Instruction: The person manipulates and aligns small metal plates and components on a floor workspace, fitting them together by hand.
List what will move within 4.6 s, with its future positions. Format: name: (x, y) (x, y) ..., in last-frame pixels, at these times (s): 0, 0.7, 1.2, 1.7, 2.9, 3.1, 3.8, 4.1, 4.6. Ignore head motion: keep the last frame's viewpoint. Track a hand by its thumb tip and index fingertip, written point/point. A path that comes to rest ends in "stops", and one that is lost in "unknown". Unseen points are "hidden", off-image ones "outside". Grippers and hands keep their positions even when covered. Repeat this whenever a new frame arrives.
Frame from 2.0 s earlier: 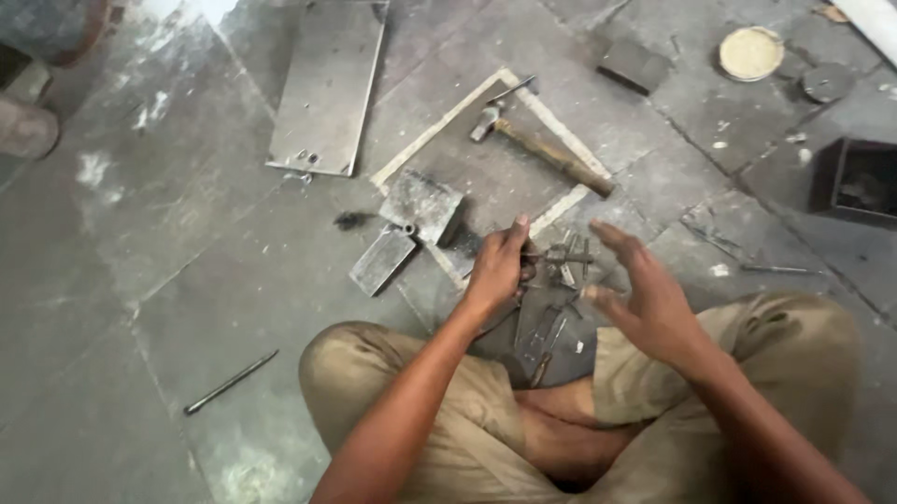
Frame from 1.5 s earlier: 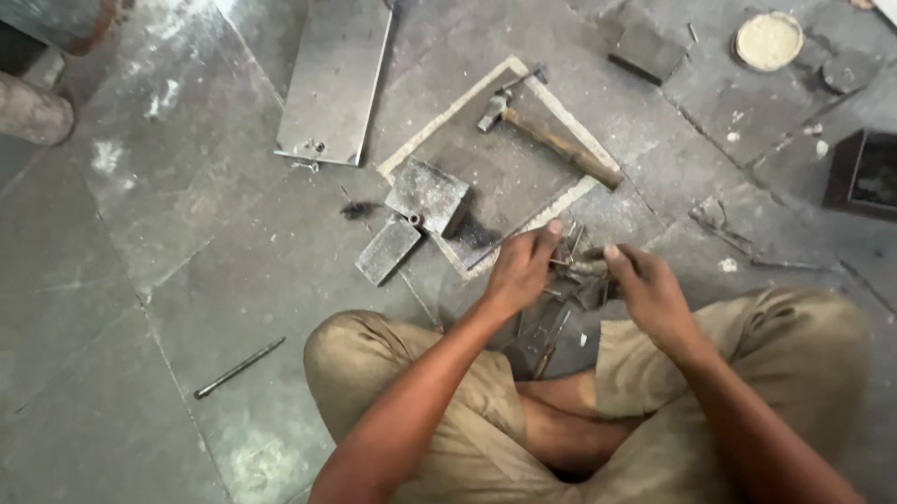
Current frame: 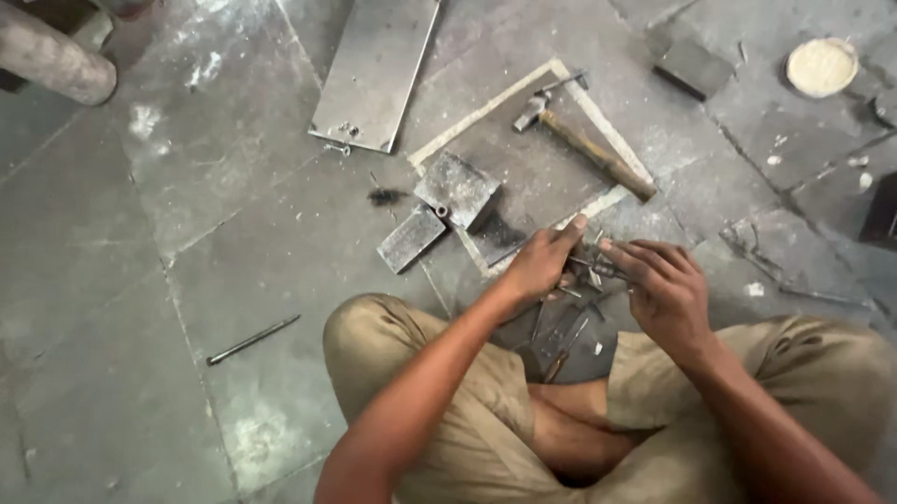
T-handle tap wrench: (605, 269) (605, 284) (602, 289) (601, 293) (618, 294) (622, 295) (638, 296) (638, 293) (637, 287)
small flat metal bracket: (568, 263) (568, 274) (561, 276) (564, 277) (618, 273) (638, 279) (644, 283) (644, 279) (645, 273)
left hand: (580, 223)/(573, 267) (580, 231)/(563, 271) (577, 240)/(564, 280) (582, 244)/(560, 279) (624, 296)/(614, 260) (624, 294)/(617, 264) (629, 291)/(619, 268) (629, 286)/(619, 264) (624, 282)/(614, 261)
right hand: (623, 290)/(612, 251) (632, 288)/(612, 272) (633, 292)/(619, 262) (629, 296)/(614, 270) (609, 305)/(605, 277) (618, 295)/(622, 280) (623, 295)/(629, 278) (624, 292)/(627, 275) (636, 292)/(639, 268)

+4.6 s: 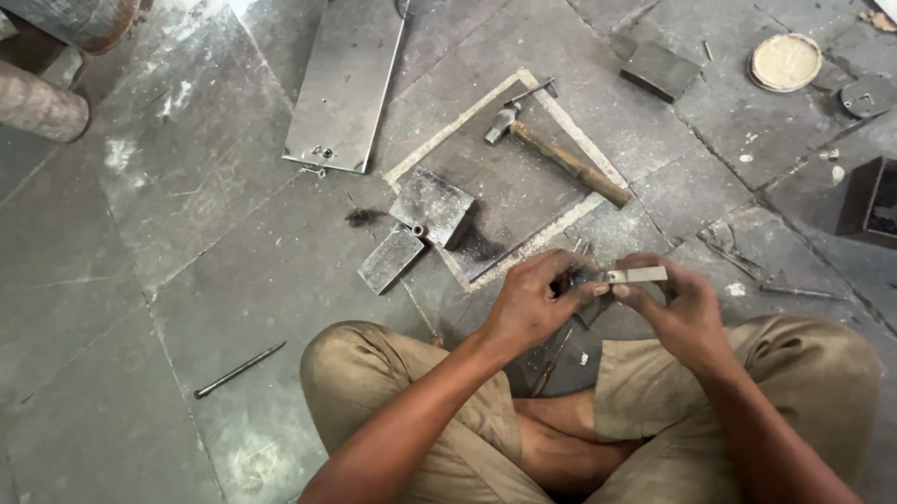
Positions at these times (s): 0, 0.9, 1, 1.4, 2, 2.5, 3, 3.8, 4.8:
T-handle tap wrench: (619, 291) (602, 285) (598, 288) (678, 236) (708, 223) (578, 261) (508, 262) hidden (563, 257)
small flat metal bracket: (626, 276) (611, 255) (611, 247) (559, 282) stops
small flat metal bracket: (533, 91) (533, 91) (533, 91) (533, 91) (553, 66) (479, 238) (433, 292) (448, 313) (474, 280)
left hand: (603, 290)/(592, 268) (587, 267)/(575, 251) (578, 258)/(568, 242) (532, 221)/(525, 214) (535, 94)/(531, 85) (488, 205)/(507, 198) (458, 227)/(503, 237) (480, 243)/(532, 244) (524, 219)/(531, 241)
right hand: (618, 296)/(619, 271) (595, 305)/(606, 277) (593, 300)/(594, 277) (657, 245)/(686, 209) (692, 225)/(707, 213) (572, 278)/(565, 241) (530, 307)/(504, 263) (535, 303)/(526, 282) (599, 236)/(602, 222)

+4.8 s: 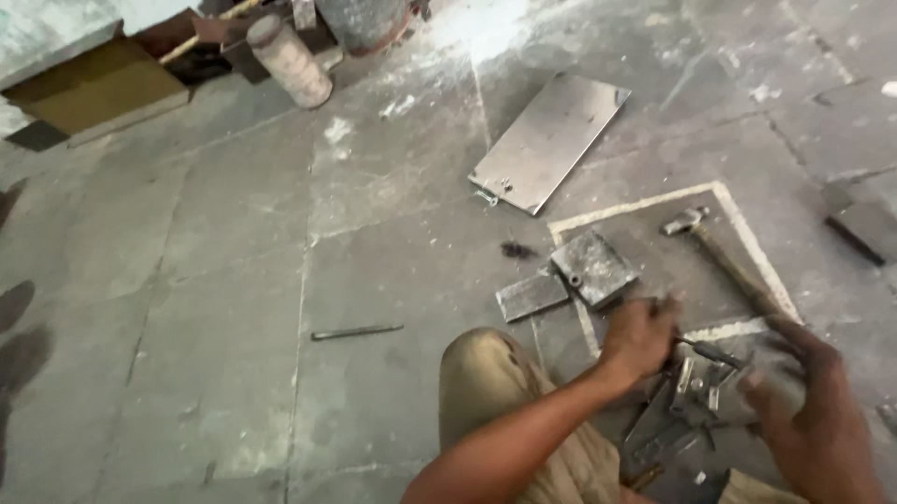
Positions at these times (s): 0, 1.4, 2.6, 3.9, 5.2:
T-handle tap wrench: (715, 354) (693, 355) (715, 362) (721, 378) (707, 359)
small flat metal bracket: (670, 325) (686, 317) (675, 340) (671, 346) (698, 325)
left hand: (691, 303)/(681, 327) (659, 294)/(646, 341) (677, 301)/(661, 342) (690, 329)/(676, 354) (678, 312)/(660, 330)
right hand: (768, 348)/(768, 338) (742, 368)/(738, 340) (744, 395)/(759, 352) (761, 413)/(768, 389) (723, 370)/(734, 333)

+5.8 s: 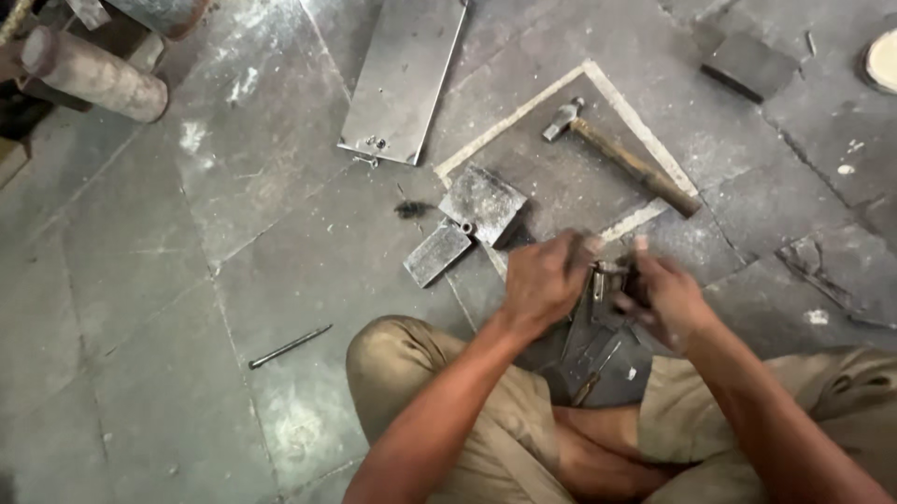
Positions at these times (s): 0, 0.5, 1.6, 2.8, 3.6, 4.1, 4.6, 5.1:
T-handle tap wrench: (614, 269) (600, 277) (637, 279) (617, 271) (617, 272) (628, 265) (626, 262) (606, 265)
small flat metal bracket: (587, 258) (564, 268) (593, 264) (578, 263) (578, 255) (577, 260) (578, 257) (568, 259)
left hand: (581, 246)/(575, 254) (562, 231)/(571, 274) (577, 227)/(579, 270) (582, 229)/(583, 270) (582, 241)/(574, 253) (578, 231)/(573, 260) (581, 224)/(579, 253) (566, 225)/(570, 257)
right hand: (630, 273)/(627, 243) (637, 298)/(627, 253) (667, 286)/(654, 271) (648, 299)/(653, 258) (652, 256)/(643, 272) (643, 269)/(649, 251) (647, 272)/(645, 265) (634, 284)/(640, 266)

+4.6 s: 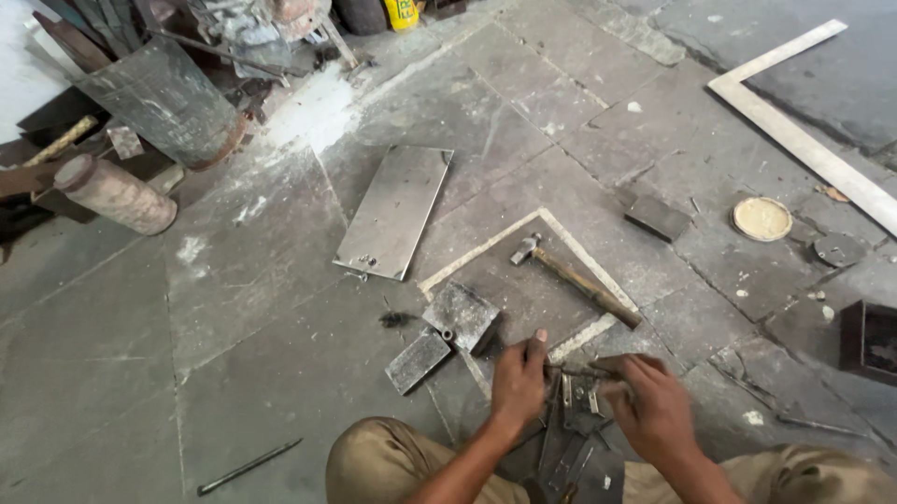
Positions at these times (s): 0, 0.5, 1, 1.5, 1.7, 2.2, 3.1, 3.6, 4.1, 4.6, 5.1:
T-handle tap wrench: (586, 370) (569, 371) (565, 370) (572, 373) (575, 377) (564, 374) (568, 368) (572, 377) (571, 379) (565, 387) (579, 384)
left hand: (546, 334)/(545, 361) (533, 335)/(537, 365) (527, 331)/(530, 367) (530, 331)/(538, 367) (554, 354)/(547, 354) (522, 337)/(528, 376) (534, 335)/(535, 361) (539, 343)/(537, 358) (544, 351)/(542, 351) (541, 337)/(537, 375) (552, 345)/(544, 384)
right hand: (603, 378)/(601, 373) (594, 388)/(597, 372) (597, 402)/(596, 371) (598, 398)/(599, 366) (595, 370)/(594, 375) (591, 389)/(590, 373) (598, 373)/(594, 364) (595, 379)/(589, 384) (592, 379)/(578, 397) (593, 396)/(561, 389) (598, 411)/(573, 388)

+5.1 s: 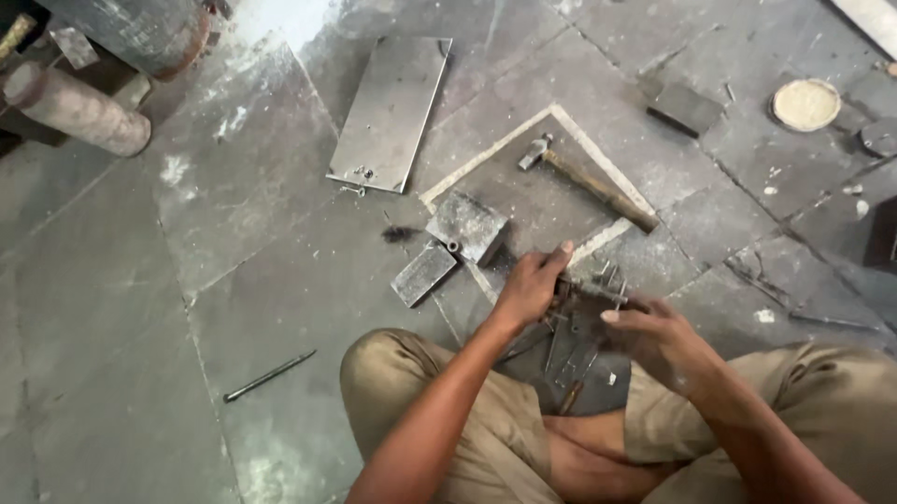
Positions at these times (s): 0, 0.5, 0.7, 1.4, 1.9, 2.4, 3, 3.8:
T-handle tap wrench: (596, 291) (596, 307) (592, 297) (595, 297) (598, 292) (609, 313) (616, 302) (615, 300)
small flat metal bracket: (559, 281) (555, 291) (550, 286) (562, 290) (563, 283) (591, 299) (586, 282) (588, 281)
left hand: (569, 252)/(558, 292) (568, 255)/(557, 297) (559, 255)/(555, 293) (567, 256)/(555, 297) (573, 256)/(561, 289) (607, 286)/(578, 300) (614, 299)/(586, 267) (616, 291)/(594, 268)
right hand: (615, 317)/(589, 295) (597, 326)/(581, 293) (624, 298)/(600, 279) (613, 314)/(594, 282) (615, 315)/(592, 289) (593, 327)/(596, 301) (598, 321)/(612, 299) (604, 315)/(618, 284)

